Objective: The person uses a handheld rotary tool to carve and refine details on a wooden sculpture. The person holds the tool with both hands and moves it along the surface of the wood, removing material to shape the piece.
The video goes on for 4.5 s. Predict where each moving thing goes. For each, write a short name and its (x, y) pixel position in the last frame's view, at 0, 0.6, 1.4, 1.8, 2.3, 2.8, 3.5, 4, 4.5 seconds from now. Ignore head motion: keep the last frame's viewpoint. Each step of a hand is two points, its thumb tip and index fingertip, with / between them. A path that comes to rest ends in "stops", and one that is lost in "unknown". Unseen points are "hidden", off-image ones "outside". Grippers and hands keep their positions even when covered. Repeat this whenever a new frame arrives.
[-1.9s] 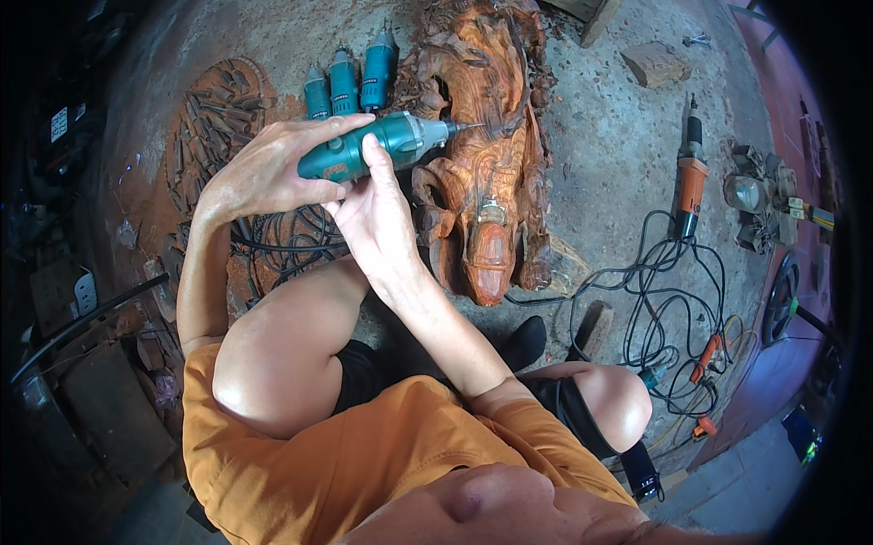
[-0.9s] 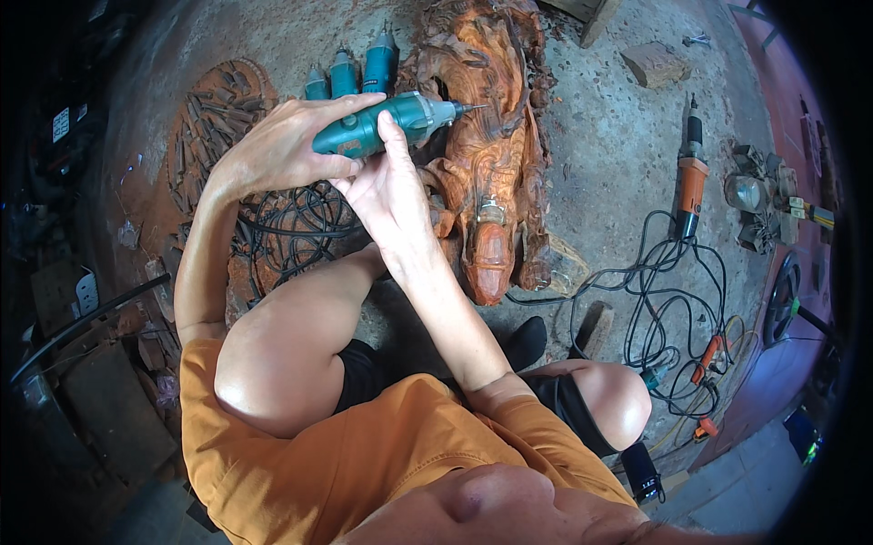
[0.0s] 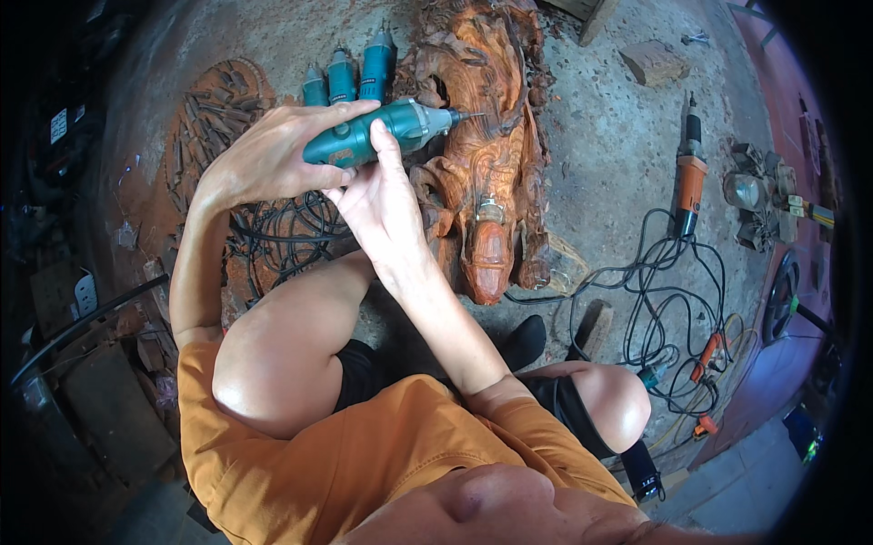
teal rotary carving tool: (382, 134) (378, 142) (379, 159) (385, 224) (349, 275) (343, 299) (357, 257) (356, 254) (359, 245)
left hand: (346, 183)/(368, 105) (334, 195)/(364, 113) (333, 211)/(368, 128) (332, 270)/(382, 185) (295, 325)/(334, 241) (283, 350)/(338, 273) (311, 306)/(349, 243) (307, 297)/(348, 242) (312, 290)/(349, 234)
right hand: (383, 125)/(352, 114) (377, 138)/(350, 126) (377, 154)/(354, 139) (388, 222)/(367, 189) (333, 278)/(321, 237) (331, 304)/(317, 264) (341, 258)/(339, 240) (336, 254)/(338, 242) (336, 251)/(347, 229)

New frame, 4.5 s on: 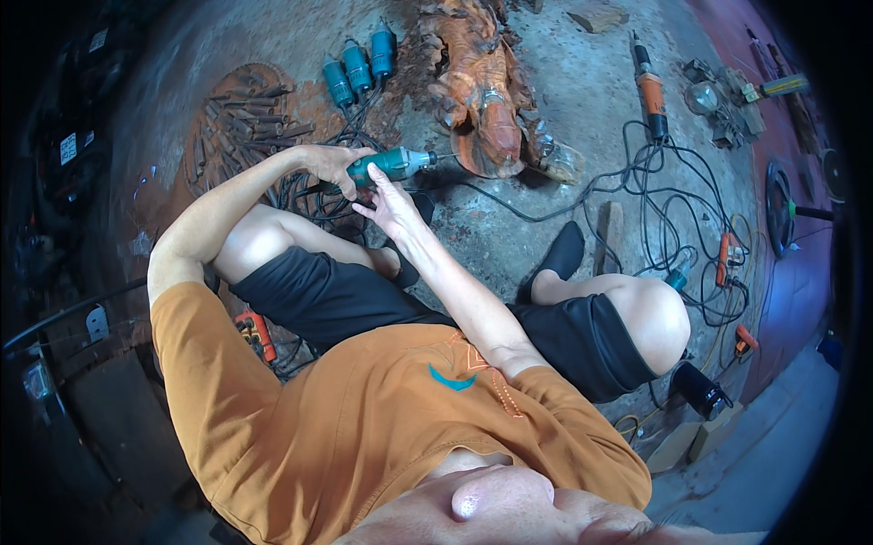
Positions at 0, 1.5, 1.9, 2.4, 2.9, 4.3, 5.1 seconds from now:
left hand: (349, 201)/(377, 162) (356, 194)/(379, 154) (349, 203)/(379, 159) (352, 197)/(378, 157) (348, 206)/(377, 162) (352, 206)/(381, 163) (365, 194)/(384, 154)
right hand: (369, 167)/(373, 166) (376, 156)/(372, 158) (370, 167)/(374, 167) (371, 160)/(370, 160) (367, 170)/(374, 166) (374, 171)/(379, 167) (382, 154)/(379, 152)

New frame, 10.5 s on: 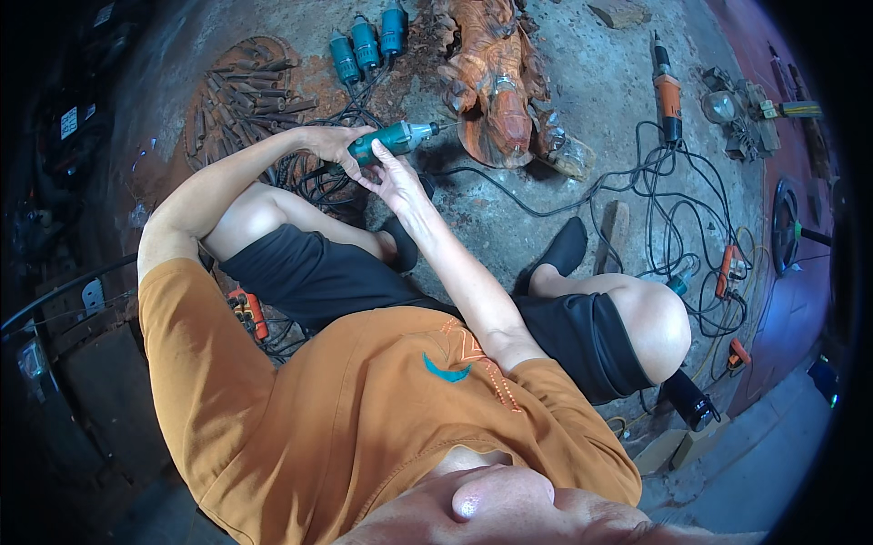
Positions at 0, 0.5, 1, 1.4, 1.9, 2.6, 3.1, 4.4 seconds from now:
teal rotary carving tool: (390, 140) (392, 151) (399, 160) (399, 156) (400, 146) (405, 152) (404, 139) (405, 156)
right hand: (374, 141)/(377, 138) (378, 151)/(379, 147) (383, 159)/(383, 153) (385, 154)/(381, 149) (386, 146)/(384, 140) (391, 145)/(385, 142) (392, 134)/(381, 135) (394, 150)/(387, 144)

